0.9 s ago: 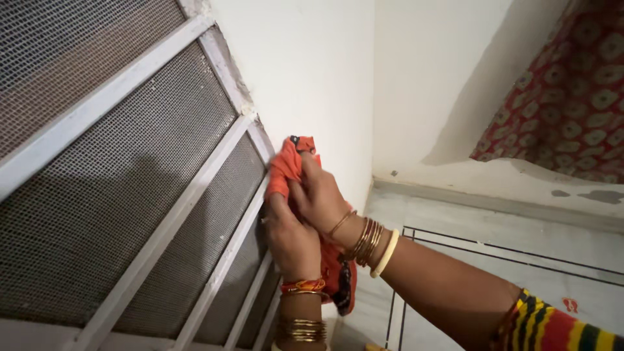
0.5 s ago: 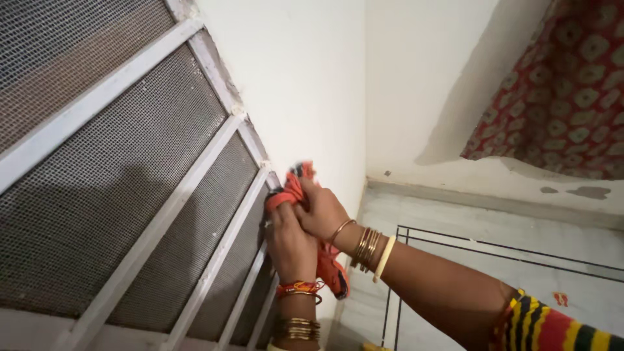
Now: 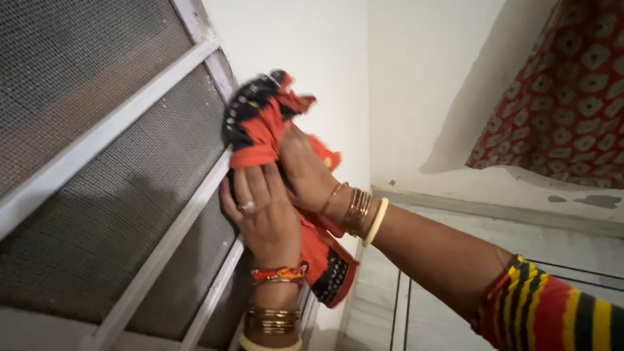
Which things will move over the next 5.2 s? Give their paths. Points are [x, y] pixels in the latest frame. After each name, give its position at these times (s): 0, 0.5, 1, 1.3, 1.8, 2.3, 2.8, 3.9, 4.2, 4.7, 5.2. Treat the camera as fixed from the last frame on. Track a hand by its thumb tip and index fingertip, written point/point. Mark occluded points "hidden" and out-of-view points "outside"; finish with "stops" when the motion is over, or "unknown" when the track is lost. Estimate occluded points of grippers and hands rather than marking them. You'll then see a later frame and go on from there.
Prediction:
orange and black patterned cloth: [278, 156] [287, 194] [281, 177] [290, 186] [261, 105] [272, 95] [288, 129] outside outside [255, 55] outside
left hand: [272, 170]/[262, 146] [288, 203]/[279, 177] [298, 202]/[280, 176] [308, 206]/[292, 182] [285, 139]/[262, 105] [291, 132]/[263, 86] [308, 145]/[298, 122] [307, 56]/outside [273, 10]/outside [287, 93]/[278, 37] outside
right hand: [267, 168]/[263, 136] [281, 203]/[281, 165] [281, 196]/[274, 175] [294, 201]/[278, 181] [261, 114]/[241, 83] [263, 116]/[257, 61] [283, 140]/[273, 100] [245, 0]/outside outside [236, 52]/outside outside

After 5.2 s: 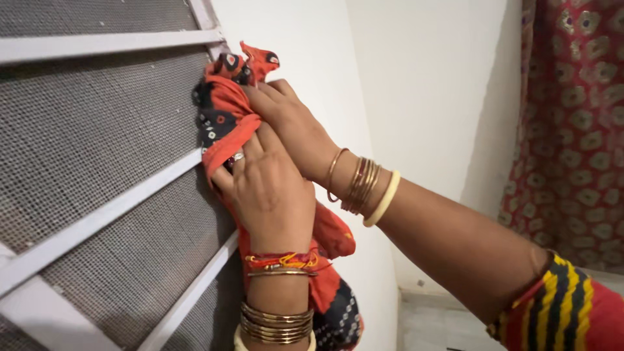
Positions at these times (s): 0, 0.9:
orange and black patterned cloth: [253, 141] [260, 121]
left hand: [279, 154]/[262, 118] [272, 135]/[264, 114]
right hand: [245, 134]/[236, 101] [253, 110]/[238, 73]

